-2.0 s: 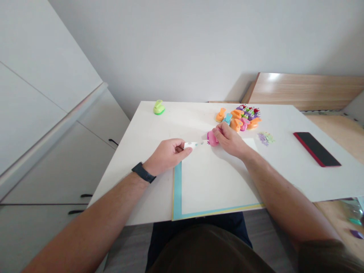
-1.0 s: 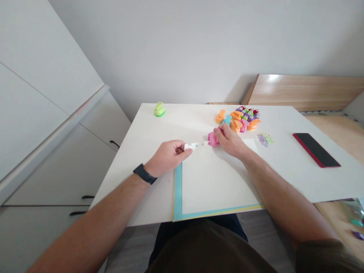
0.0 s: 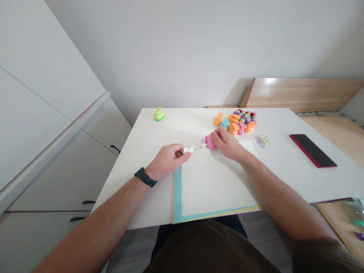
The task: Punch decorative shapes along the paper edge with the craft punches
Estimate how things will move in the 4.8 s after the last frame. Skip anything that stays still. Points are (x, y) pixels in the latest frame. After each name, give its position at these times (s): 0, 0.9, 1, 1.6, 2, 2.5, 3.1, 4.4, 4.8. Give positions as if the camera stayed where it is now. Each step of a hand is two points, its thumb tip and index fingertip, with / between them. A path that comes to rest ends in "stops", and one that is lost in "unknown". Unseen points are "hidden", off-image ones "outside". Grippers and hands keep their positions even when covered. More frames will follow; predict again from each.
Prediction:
left hand: (192, 154)/(185, 159) (193, 154)/(186, 159) (193, 155)/(186, 159) (192, 153)/(188, 156) stops
right hand: (212, 133)/(215, 137) (212, 135)/(214, 138) (211, 135)/(213, 138) (211, 134)/(213, 138) (208, 139)/(211, 139) (207, 143)/(210, 142) (209, 139)/(209, 144) (209, 138)/(211, 140) (210, 135)/(212, 137)

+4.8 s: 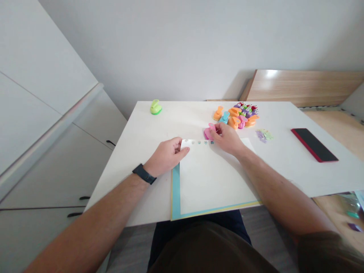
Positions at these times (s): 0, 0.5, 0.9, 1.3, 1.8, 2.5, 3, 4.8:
left hand: (191, 150)/(188, 150) (191, 150)/(189, 149) (191, 150)/(189, 150) (191, 154)/(191, 153) (192, 159)/(194, 160) (191, 158)/(194, 160) (191, 159)/(193, 161) (187, 149)/(179, 154)
right hand: (210, 129)/(212, 131) (212, 128)/(214, 128) (214, 126)/(216, 126) (215, 135)/(215, 139) (217, 141)/(218, 143) (217, 141)/(220, 144) (219, 140)/(220, 143) (279, 138)/(276, 136)

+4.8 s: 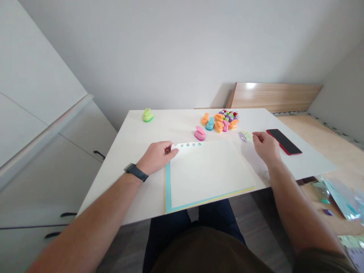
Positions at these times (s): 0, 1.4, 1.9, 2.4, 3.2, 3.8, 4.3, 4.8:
pink craft punch: (200, 133) (200, 133) (200, 133) (200, 133) (200, 133) (199, 130) (201, 123) (201, 121)

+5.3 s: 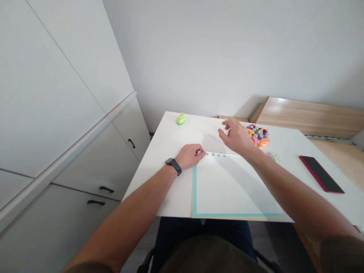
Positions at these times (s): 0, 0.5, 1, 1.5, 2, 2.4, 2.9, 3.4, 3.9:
lime green craft punch: (181, 119) (181, 119) (183, 121) (218, 131) (231, 142) (233, 145) (232, 149) (232, 151) (231, 152)
right hand: (220, 130)/(222, 125) (178, 113)/(185, 119) (181, 118)/(184, 120) (224, 128)/(225, 128) (231, 139)/(229, 136) (234, 142)/(232, 139) (232, 146)/(229, 144) (231, 141)/(231, 148) (231, 140)/(230, 149)

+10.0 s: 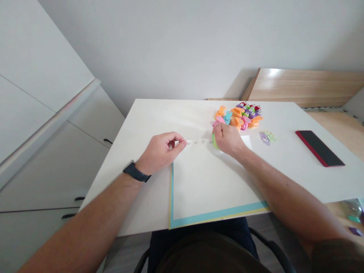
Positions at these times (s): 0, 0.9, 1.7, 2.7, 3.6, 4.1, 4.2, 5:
lime green craft punch: (215, 140) (222, 134) (231, 127) (240, 124) (241, 124) (226, 123) (215, 121) (157, 123)
white paper sheet: (214, 174) (215, 174) (215, 175) (215, 177) (215, 185) (218, 190) (218, 190) (213, 190)
left hand: (187, 144)/(184, 145) (187, 143)/(184, 146) (187, 144)/(184, 146) (186, 145)/(183, 149) (189, 159)/(187, 160) (189, 168)/(188, 168) (189, 167)/(189, 167) (188, 160)/(188, 162)
right hand: (217, 125)/(214, 134) (224, 121)/(222, 131) (240, 112)/(230, 121) (239, 116)/(229, 119) (240, 111)/(233, 116) (225, 116)/(226, 116) (213, 120)/(216, 114) (154, 121)/(165, 121)

